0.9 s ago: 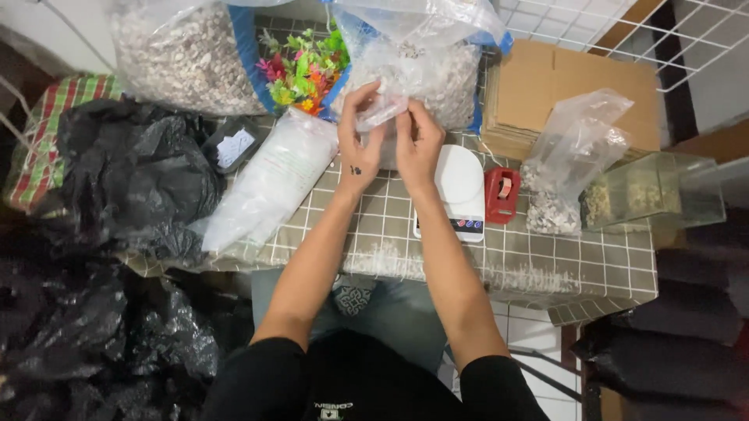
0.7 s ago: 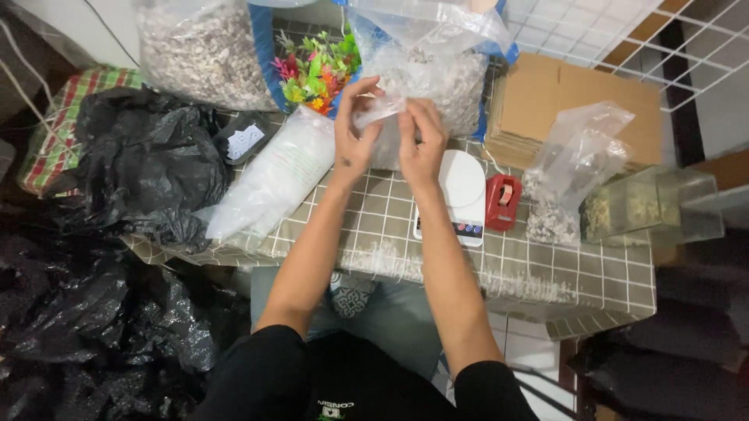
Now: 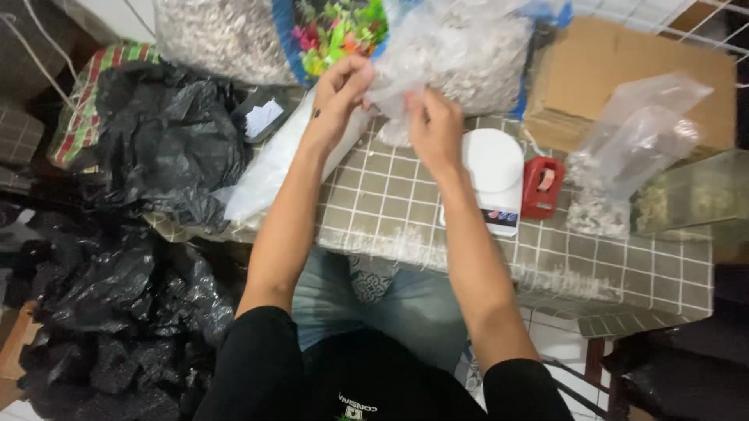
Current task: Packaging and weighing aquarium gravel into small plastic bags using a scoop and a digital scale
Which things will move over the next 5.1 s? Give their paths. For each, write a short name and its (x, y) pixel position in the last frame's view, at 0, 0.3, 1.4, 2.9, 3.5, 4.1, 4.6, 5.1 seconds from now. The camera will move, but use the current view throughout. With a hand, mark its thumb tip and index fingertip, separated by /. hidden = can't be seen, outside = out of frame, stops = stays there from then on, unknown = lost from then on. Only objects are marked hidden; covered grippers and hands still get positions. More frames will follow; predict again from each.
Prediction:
small clear plastic bag of gravel: (394, 103) (384, 102) (374, 116) (388, 138) (394, 135) (408, 130) (393, 128) (400, 130)
left hand: (371, 70)/(369, 82) (351, 57)/(353, 65) (294, 48)/(297, 51) (379, 88)/(375, 79) (361, 93)/(368, 90) (368, 94)/(378, 87) (335, 72)/(346, 62) (385, 91)/(363, 57)
right hand: (411, 95)/(414, 110) (400, 98)/(409, 112) (397, 118)/(414, 124) (408, 90)/(410, 84) (421, 97)/(437, 68) (428, 88)/(427, 93) (417, 94)/(420, 90) (426, 93)/(428, 89)

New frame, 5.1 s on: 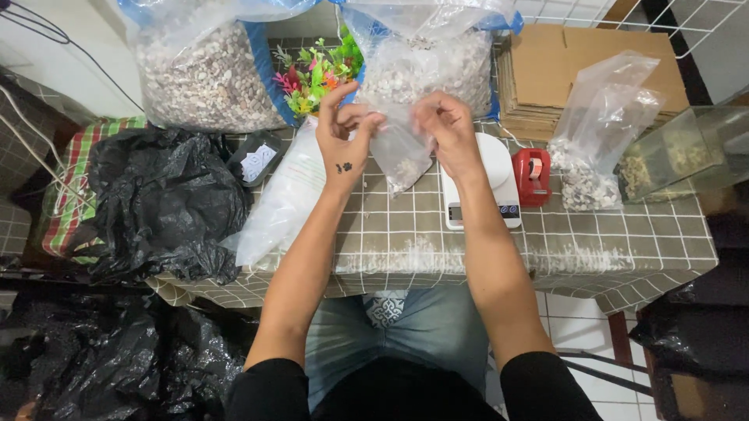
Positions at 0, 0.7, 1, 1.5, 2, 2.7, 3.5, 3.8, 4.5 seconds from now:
small clear plastic bag of gravel: (399, 144) (371, 134) (371, 126) (406, 105) (388, 123) (396, 106) (407, 112) (391, 100) (386, 100)
left hand: (380, 111)/(356, 84) (328, 91)/(336, 90) (330, 89)/(331, 85) (375, 120)/(385, 107) (362, 104)/(369, 97) (373, 105)/(371, 106) (389, 127)/(383, 85) (377, 108)/(363, 119) (388, 114)/(376, 99)
right hand: (417, 107)/(416, 103) (389, 137)/(398, 101) (384, 137)/(382, 136) (418, 98)/(418, 99) (398, 120)/(394, 118) (407, 109)/(398, 96) (419, 114)/(417, 99) (417, 117)/(403, 98) (410, 105)/(409, 93)

